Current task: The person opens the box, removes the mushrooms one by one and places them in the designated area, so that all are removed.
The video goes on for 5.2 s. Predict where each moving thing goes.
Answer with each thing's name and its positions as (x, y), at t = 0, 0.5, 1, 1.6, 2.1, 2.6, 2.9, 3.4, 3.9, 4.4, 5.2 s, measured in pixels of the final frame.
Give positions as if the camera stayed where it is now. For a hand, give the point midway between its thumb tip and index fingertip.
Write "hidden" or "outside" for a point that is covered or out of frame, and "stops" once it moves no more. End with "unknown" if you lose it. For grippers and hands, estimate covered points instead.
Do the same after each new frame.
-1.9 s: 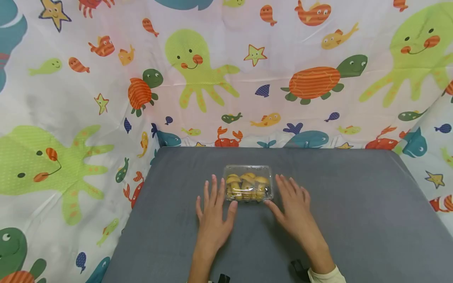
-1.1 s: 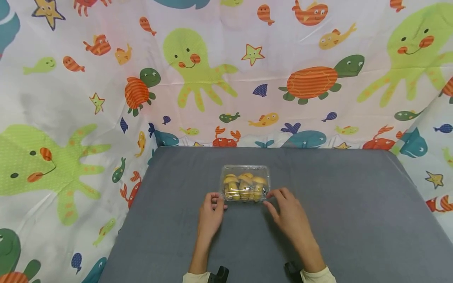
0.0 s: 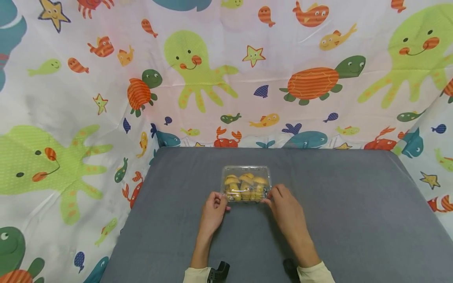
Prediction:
clear plastic box with hinged lid: (246, 184) (246, 185) (246, 185) (247, 184) (246, 183) (246, 180) (245, 179) (246, 178) (246, 176) stops
right hand: (267, 200) (269, 196) (269, 195) (275, 184) (272, 171) (271, 162) (270, 159) (269, 157) (269, 158) (269, 161) (269, 162)

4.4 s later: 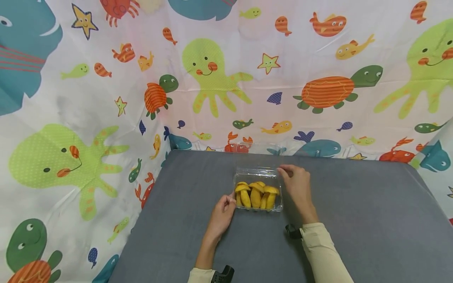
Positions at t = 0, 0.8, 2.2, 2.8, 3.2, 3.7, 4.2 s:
yellow mushroom: (270, 197) (270, 197) (270, 197) (270, 197) (271, 197) (277, 190) (298, 183)
right hand: (280, 167) (280, 169) (286, 168) (277, 188) (274, 192) (284, 180) (301, 170)

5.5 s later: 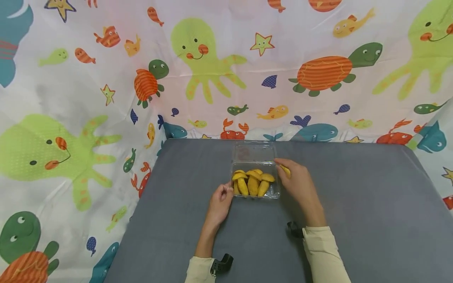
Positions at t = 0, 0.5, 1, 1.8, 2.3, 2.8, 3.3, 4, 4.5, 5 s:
darker yellow mushroom: (253, 183) (253, 183) (252, 184) (269, 176) (289, 172) (301, 172) (301, 173) (301, 172) stops
right hand: (277, 163) (257, 171) (251, 173) (268, 165) (294, 160) (303, 161) (303, 163) (303, 162) stops

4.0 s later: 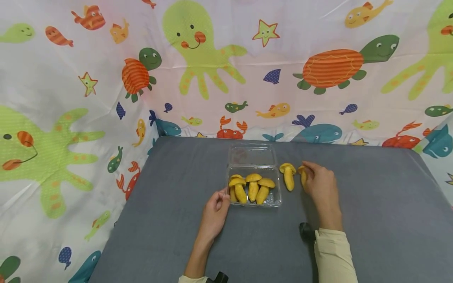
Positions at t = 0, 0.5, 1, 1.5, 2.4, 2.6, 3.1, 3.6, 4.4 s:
yellow mushroom: (239, 190) (239, 190) (239, 190) (239, 190) (239, 190) (239, 190) (242, 185) (264, 175) (303, 167)
right hand: (306, 165) (307, 164) (304, 162) (266, 168) (240, 183) (240, 183) (243, 176) (266, 165) (307, 155)

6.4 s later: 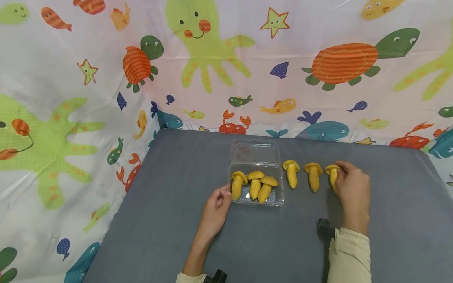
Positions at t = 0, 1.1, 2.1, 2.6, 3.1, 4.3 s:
yellow mushroom: (266, 188) (266, 188) (266, 190) (266, 190) (266, 186) (283, 178)
right hand: (339, 165) (281, 168) (267, 179) (267, 181) (267, 178) (284, 170)

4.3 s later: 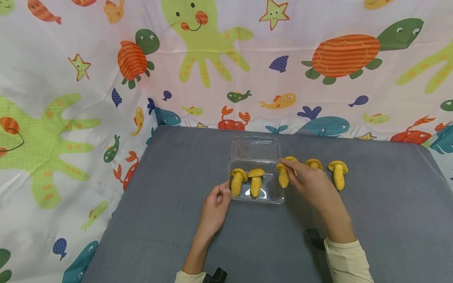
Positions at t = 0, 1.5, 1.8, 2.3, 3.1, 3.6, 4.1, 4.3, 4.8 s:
yellow mushroom: (283, 175) (295, 197) (294, 199) (294, 206) stops
right hand: (284, 167) (295, 189) (292, 190) (291, 195) (295, 197) (296, 194) (292, 176) (283, 170) (261, 175)

